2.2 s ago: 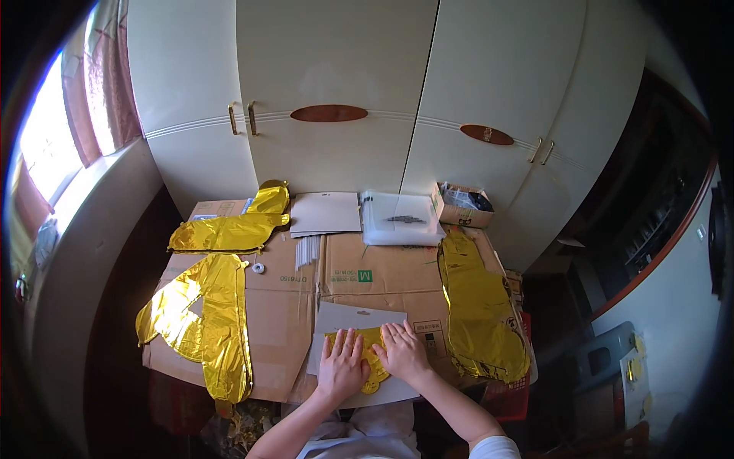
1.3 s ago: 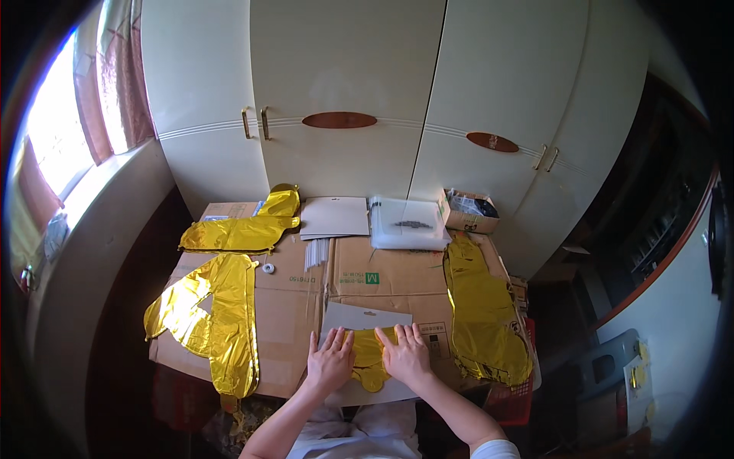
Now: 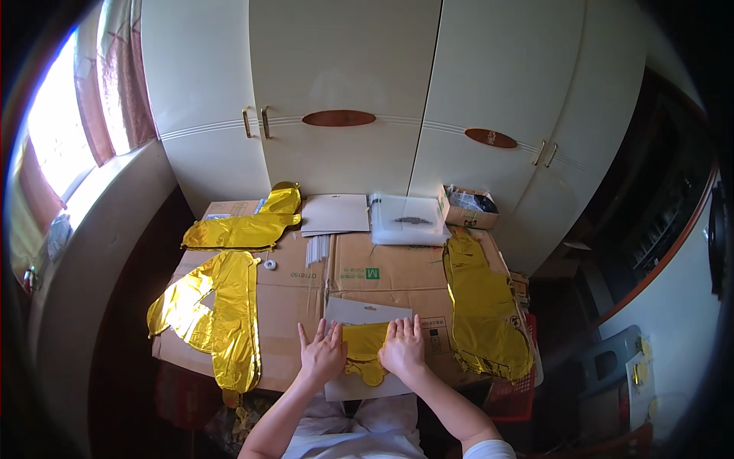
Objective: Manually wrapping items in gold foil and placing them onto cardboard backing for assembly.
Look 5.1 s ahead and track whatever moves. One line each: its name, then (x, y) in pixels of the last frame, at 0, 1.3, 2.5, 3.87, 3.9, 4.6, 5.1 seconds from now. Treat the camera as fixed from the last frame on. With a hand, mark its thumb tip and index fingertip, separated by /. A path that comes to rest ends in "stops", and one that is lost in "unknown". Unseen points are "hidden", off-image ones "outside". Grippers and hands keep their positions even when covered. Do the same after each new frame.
white cardboard card with hang hole: (368, 367) (367, 370) (453, 324) stops
left hand: (343, 344)/(336, 324) (369, 360)/(374, 326) (363, 358)/(373, 339) (359, 359)/(375, 343) (359, 359)/(375, 343) (356, 364)/(373, 341) (356, 364)/(357, 356)
right hand: (386, 346)/(395, 320) (389, 397)/(385, 389) (445, 371)/(442, 361) (381, 383)/(378, 369) stops

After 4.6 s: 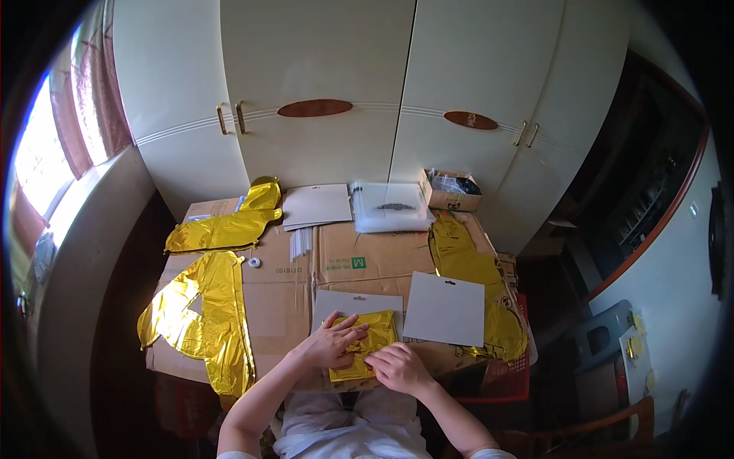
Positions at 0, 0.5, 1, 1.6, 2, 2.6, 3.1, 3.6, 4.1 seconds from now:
left hand: (350, 356)/(366, 331) (351, 356)/(350, 347) (354, 354)/(356, 343) (353, 341)/(358, 328) (351, 336)/(357, 324) (351, 334)/(350, 329) (350, 334)/(348, 330) (353, 341)/(358, 333) (357, 349)/(356, 342)
right hand: (373, 370)/(368, 359) (372, 375)/(368, 361) (373, 366)/(373, 361) (368, 351)/(369, 340) (367, 351)/(366, 343) (367, 358)/(366, 349) (347, 376)/(347, 352) (344, 380)/(342, 353) (370, 366)/(373, 340)

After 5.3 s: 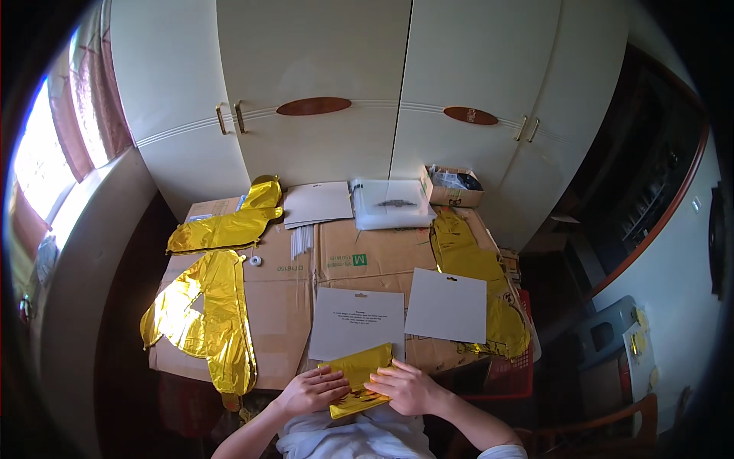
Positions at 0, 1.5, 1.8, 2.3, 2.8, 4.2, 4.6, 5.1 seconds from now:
folded gold foil balloon: (357, 380) (303, 392) (297, 388) (295, 394) (300, 396) (327, 382) (325, 388) (332, 367)
clear printed plastic bag with white backing card: (358, 326) (362, 334) (361, 337) (359, 342) (359, 342) (352, 335) (351, 339) (348, 346)
left hand: (335, 397)/(348, 388) (283, 408)/(282, 399) (282, 408)/(282, 402) (281, 415)/(279, 407) (287, 418)/(286, 410) (291, 395)/(329, 387) (328, 403)/(333, 392) (339, 383)/(346, 377)
right hand: (385, 395)/(368, 383) (374, 368)/(374, 357) (368, 379)/(372, 365) (366, 386)/(367, 371) (366, 379)/(368, 376) (348, 371)/(349, 367) (352, 376)/(351, 373) (349, 384)/(345, 379)

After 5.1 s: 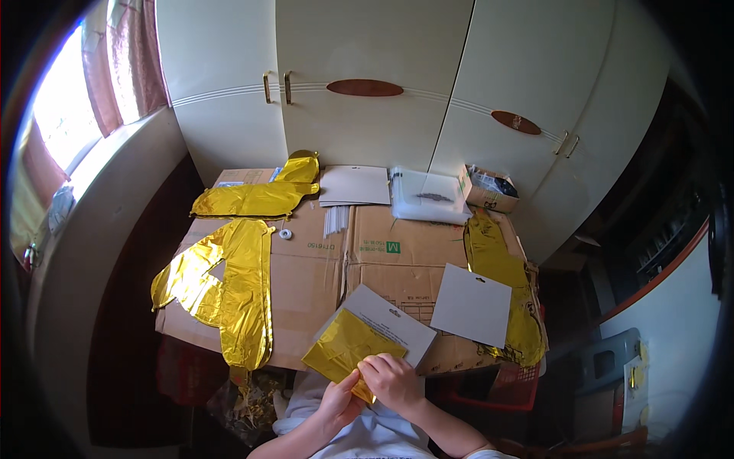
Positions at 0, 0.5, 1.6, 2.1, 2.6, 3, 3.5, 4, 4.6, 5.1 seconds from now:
folded gold foil balloon: (351, 352) (365, 348) (375, 337) (376, 336) (377, 338) (379, 338) (382, 340) (386, 340) (384, 335) (383, 334)
left hand: (355, 370)/(363, 365) (369, 371)/(377, 365) (358, 374)/(373, 375) (375, 379)/(386, 380) (364, 378)/(380, 383) (376, 379)/(391, 383) (360, 343)/(364, 317) (376, 350)/(378, 316) (347, 368)/(355, 360) (343, 370)/(352, 361)
right hand: (368, 372)/(365, 367) (374, 370)/(369, 364) (373, 369)/(372, 361) (373, 373)/(370, 369) (379, 380)/(372, 371) (382, 383)/(375, 371) (386, 386)/(380, 376) (398, 380)/(396, 372) stops

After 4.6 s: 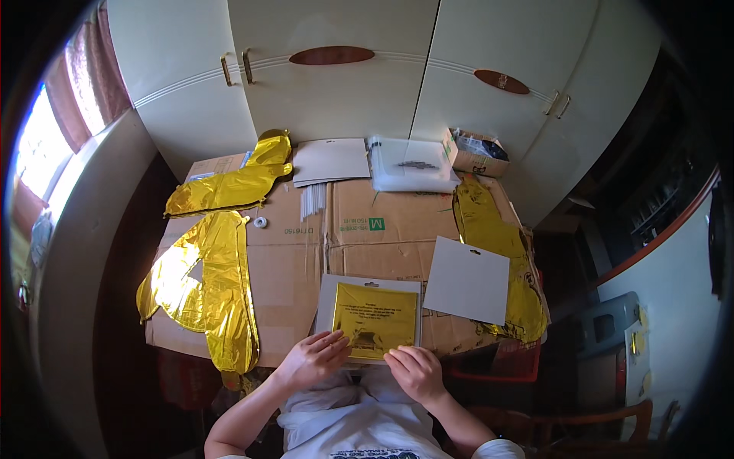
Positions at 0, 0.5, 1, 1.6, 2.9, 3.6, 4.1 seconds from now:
folded gold foil balloon: (374, 321) (373, 321) (374, 317) (381, 304) (382, 307) (378, 306) (372, 304)
clear printed plastic bag with white backing card: (368, 319) (369, 318) (369, 315) (375, 303) (376, 304) (373, 299) (372, 300)
left hand: (339, 360)/(346, 351) (335, 363)/(343, 353) (337, 361)/(346, 349) (347, 352)/(356, 338) (352, 305)/(348, 276) (366, 358)/(369, 339) (359, 334)/(363, 330)
right hand: (394, 363)/(390, 357) (390, 366)/(389, 358) (377, 380)/(370, 368) (400, 342)/(398, 335) (397, 347)/(394, 341) (394, 340)/(393, 339) (375, 347)/(376, 342)

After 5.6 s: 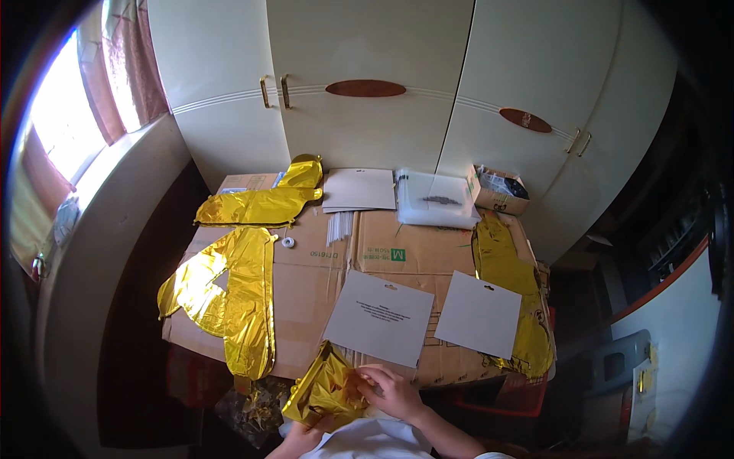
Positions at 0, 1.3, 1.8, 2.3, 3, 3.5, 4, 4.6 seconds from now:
folded gold foil balloon: (325, 391) (380, 332) (379, 331) (381, 334) (385, 334) (384, 335) (384, 304) (388, 282)
white cardboard card with hang hole: (478, 314) (480, 311) (457, 348) (467, 349) (461, 392) (456, 391) (410, 370) (383, 345)
left hand: (330, 418)/(332, 406) (348, 333)/(366, 296) (351, 302)/(362, 285) (348, 311)/(367, 299) (362, 357)/(387, 321) (371, 344)/(378, 329) (372, 279)/(368, 280) (357, 290)/(346, 256)
right hand: (360, 386)/(359, 369) (471, 337)/(466, 318) (471, 374)/(464, 360) (480, 384)/(475, 362) (464, 415)/(462, 409) (458, 415)/(456, 408) (400, 401)/(394, 385) (363, 383)/(365, 365)

